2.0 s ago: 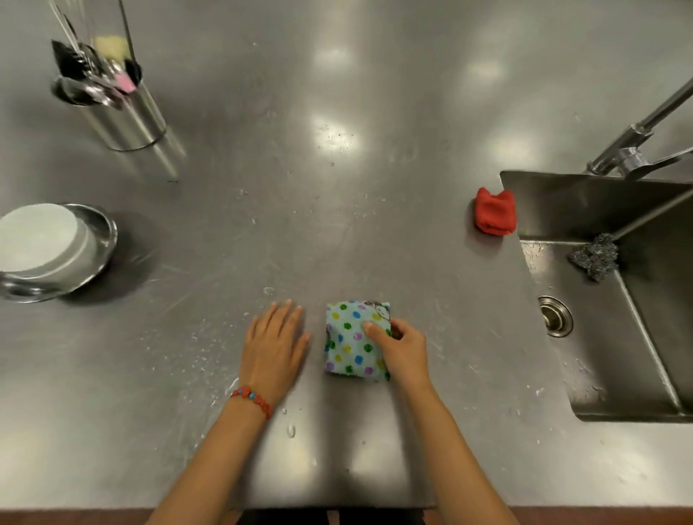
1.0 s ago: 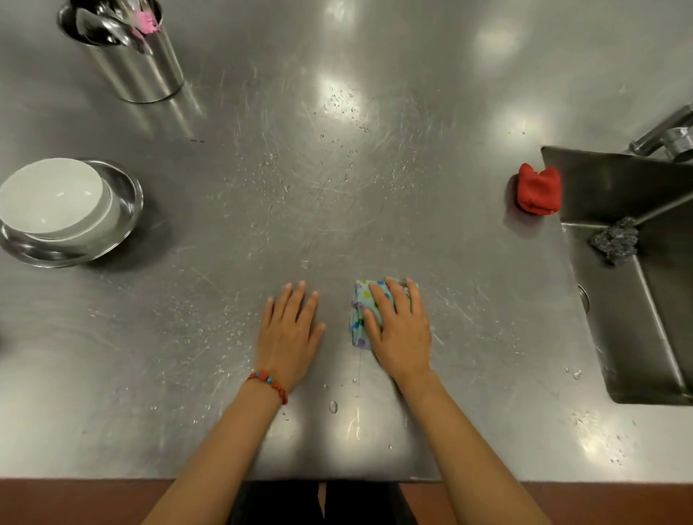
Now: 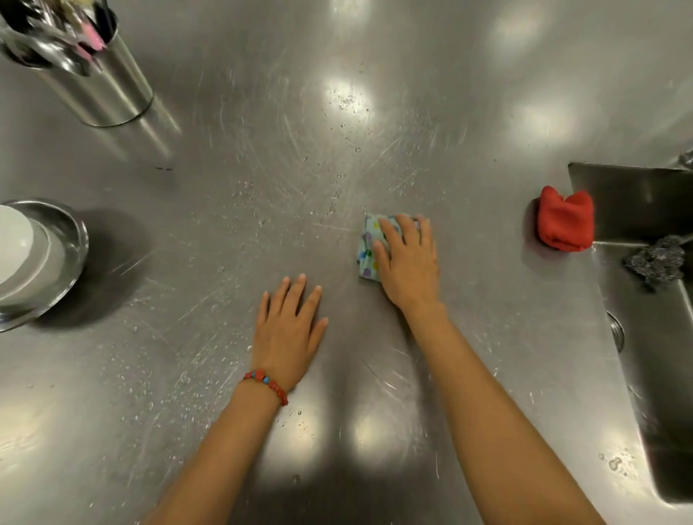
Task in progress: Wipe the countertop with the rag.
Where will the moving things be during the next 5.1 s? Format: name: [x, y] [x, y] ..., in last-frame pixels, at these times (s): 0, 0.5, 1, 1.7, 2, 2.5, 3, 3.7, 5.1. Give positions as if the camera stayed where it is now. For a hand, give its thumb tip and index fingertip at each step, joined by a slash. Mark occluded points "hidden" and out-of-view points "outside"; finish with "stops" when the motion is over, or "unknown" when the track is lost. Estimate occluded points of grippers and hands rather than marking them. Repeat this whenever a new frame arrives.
polka-dot rag: [388, 248] [424, 195] [409, 174] [357, 205] [345, 139] [304, 164] [267, 197] [217, 197] [121, 320]
left hand: [320, 320]/[313, 289] [331, 287]/[320, 259] [336, 276]/[320, 272] [304, 271]/[289, 263] [300, 255]/[285, 262] [265, 279]/[251, 284] [259, 292]/[246, 288] [181, 324]/[180, 331] [85, 413]/[85, 388]
right hand: [379, 240]/[386, 221] [424, 186]/[432, 172] [407, 165]/[415, 151] [347, 200]/[349, 184] [341, 128]/[346, 116] [295, 156]/[297, 142] [254, 191]/[255, 173] [206, 192]/[208, 173] [98, 324]/[112, 295]

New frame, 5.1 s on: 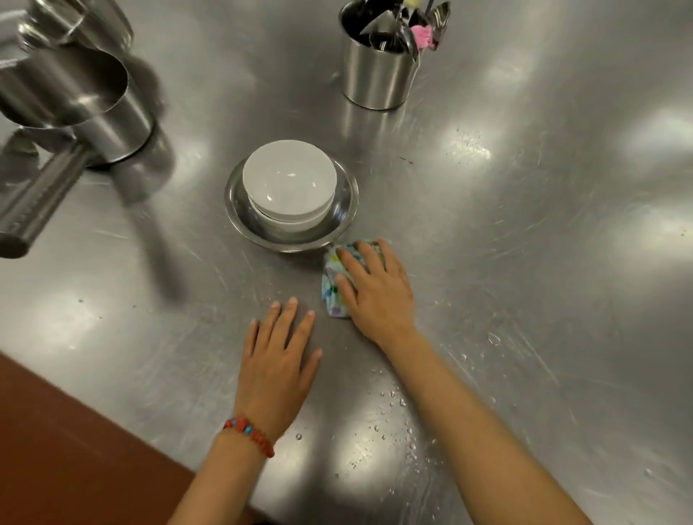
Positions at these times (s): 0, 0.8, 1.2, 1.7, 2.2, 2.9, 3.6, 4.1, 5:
polka-dot rag: [351, 279] [287, 316] [265, 310] [301, 352] [304, 421] [410, 504] [438, 397] [442, 343] [472, 406]
left hand: [319, 352]/[306, 327] [225, 369]/[213, 358] [212, 379]/[206, 367] [201, 409]/[208, 375] [206, 409]/[216, 374] [304, 452]/[318, 410] [330, 437]/[331, 394] [342, 405]/[338, 366] [361, 451]/[364, 407]
right hand: [341, 276]/[345, 254] [273, 313]/[279, 286] [251, 309]/[261, 286] [291, 344]/[312, 320] [294, 414]/[319, 386] [407, 496]/[429, 468] [435, 386]/[451, 364] [436, 334]/[450, 314] [470, 399]/[487, 379]

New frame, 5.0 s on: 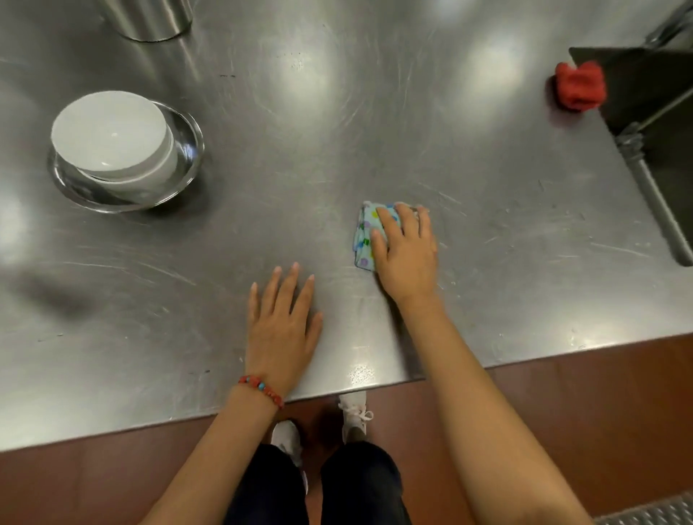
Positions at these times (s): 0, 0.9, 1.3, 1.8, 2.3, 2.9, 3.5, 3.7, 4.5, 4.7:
polka-dot rag: [382, 237] [521, 301] [559, 291] [574, 245] [558, 181] [591, 167] [633, 203] [650, 243] outside outside
left hand: [318, 311]/[307, 287] [392, 313]/[375, 291] [415, 296]/[393, 276] [471, 262]/[451, 242] [458, 256]/[443, 237] [481, 246]/[462, 227] [502, 253]/[481, 236] [520, 262]/[498, 245] [556, 289]/[531, 269] [565, 294]/[539, 275]
right hand: [377, 232]/[383, 213] [491, 292]/[492, 275] [492, 290]/[484, 269] [503, 254]/[497, 235] [514, 192]/[513, 178] [563, 173]/[565, 161] [570, 216]/[571, 201] [546, 264]/[537, 245] [626, 288]/[622, 269] [632, 296]/[621, 277]

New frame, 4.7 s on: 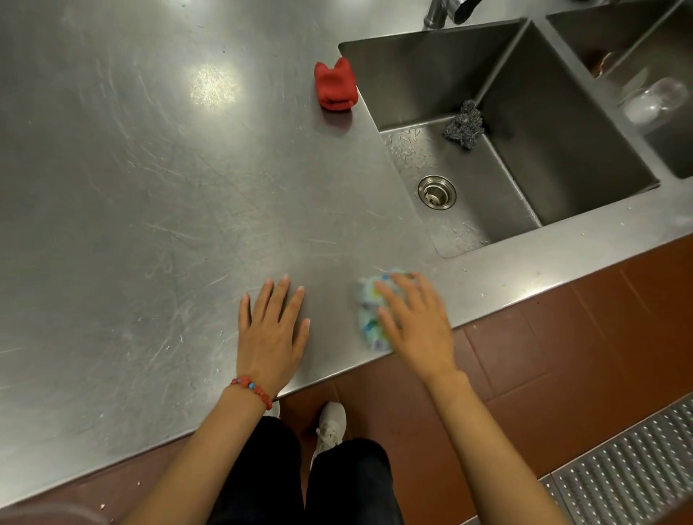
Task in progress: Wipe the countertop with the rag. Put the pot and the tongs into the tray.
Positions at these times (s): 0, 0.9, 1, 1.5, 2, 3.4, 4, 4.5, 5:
polka-dot rag: [386, 311] [338, 204] [331, 234] [333, 246] [339, 213] [275, 199] hidden hidden hidden
left hand: [306, 319]/[298, 298] [305, 317]/[297, 291] [304, 317]/[296, 292] [292, 301]/[284, 284] [282, 273]/[274, 268] outside outside outside outside
right hand: [383, 304]/[383, 283] [333, 205]/[332, 189] [328, 241]/[325, 222] [343, 243]/[378, 238] [352, 217]/[368, 221] [38, 419]/[35, 381] outside outside outside

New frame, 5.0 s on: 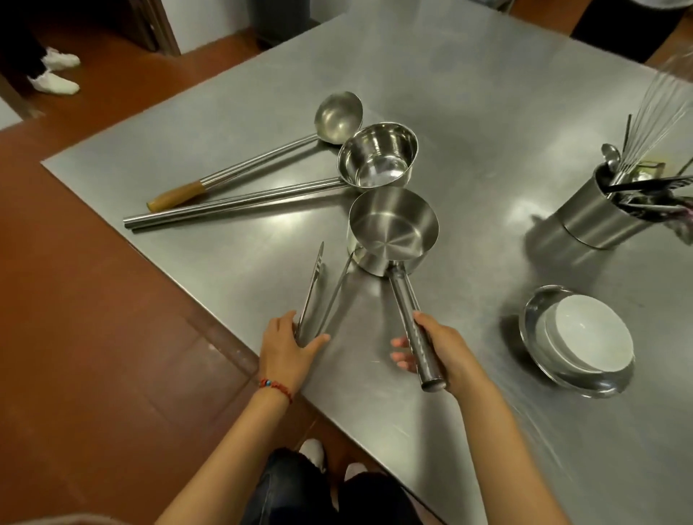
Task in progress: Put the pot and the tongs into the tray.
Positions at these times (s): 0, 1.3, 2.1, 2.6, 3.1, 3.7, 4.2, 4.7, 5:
small steel saucepan: [392, 231] [286, 273] outside outside outside outside outside outside outside
steel tongs: [323, 294] [210, 399] outside outside outside outside outside outside outside
left hand: [326, 335]/[297, 314] [217, 411]/[231, 421] outside outside outside outside outside outside outside
right hand: [408, 314]/[399, 332] [335, 384]/[342, 411] outside outside outside outside outside outside outside

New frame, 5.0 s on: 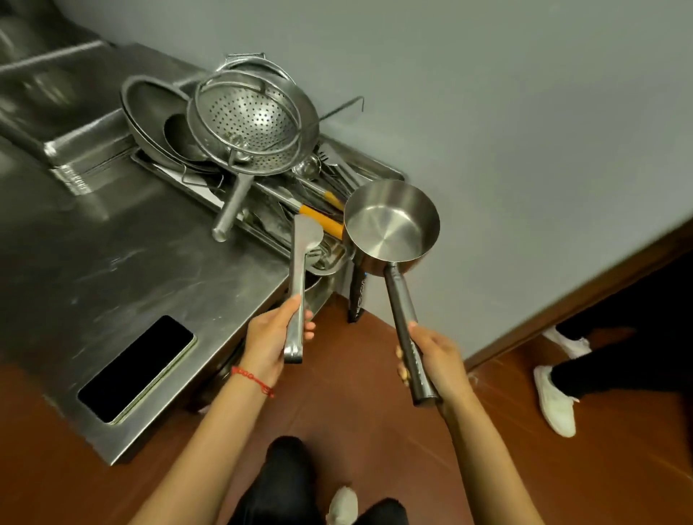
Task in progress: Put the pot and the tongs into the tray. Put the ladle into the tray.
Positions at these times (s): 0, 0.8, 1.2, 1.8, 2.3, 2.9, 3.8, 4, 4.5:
small steel saucepan: [390, 226] [299, 95] [263, 81] [264, 111] [264, 113] [264, 113] hidden hidden hidden
steel tongs: [299, 284] [252, 142] [242, 135] [254, 133] [253, 131] [253, 131] hidden hidden hidden
left hand: [299, 295]/[307, 307] [257, 146]/[266, 159] [247, 132]/[257, 145] [259, 136]/[266, 148] [264, 166]/[254, 160] [283, 255]/[260, 242] outside outside unknown
right hand: [405, 321]/[398, 348] [332, 148]/[327, 170] [305, 123]/[309, 137] [297, 135]/[298, 148] [330, 134]/[323, 146] [339, 218]/[331, 204] outside outside unknown

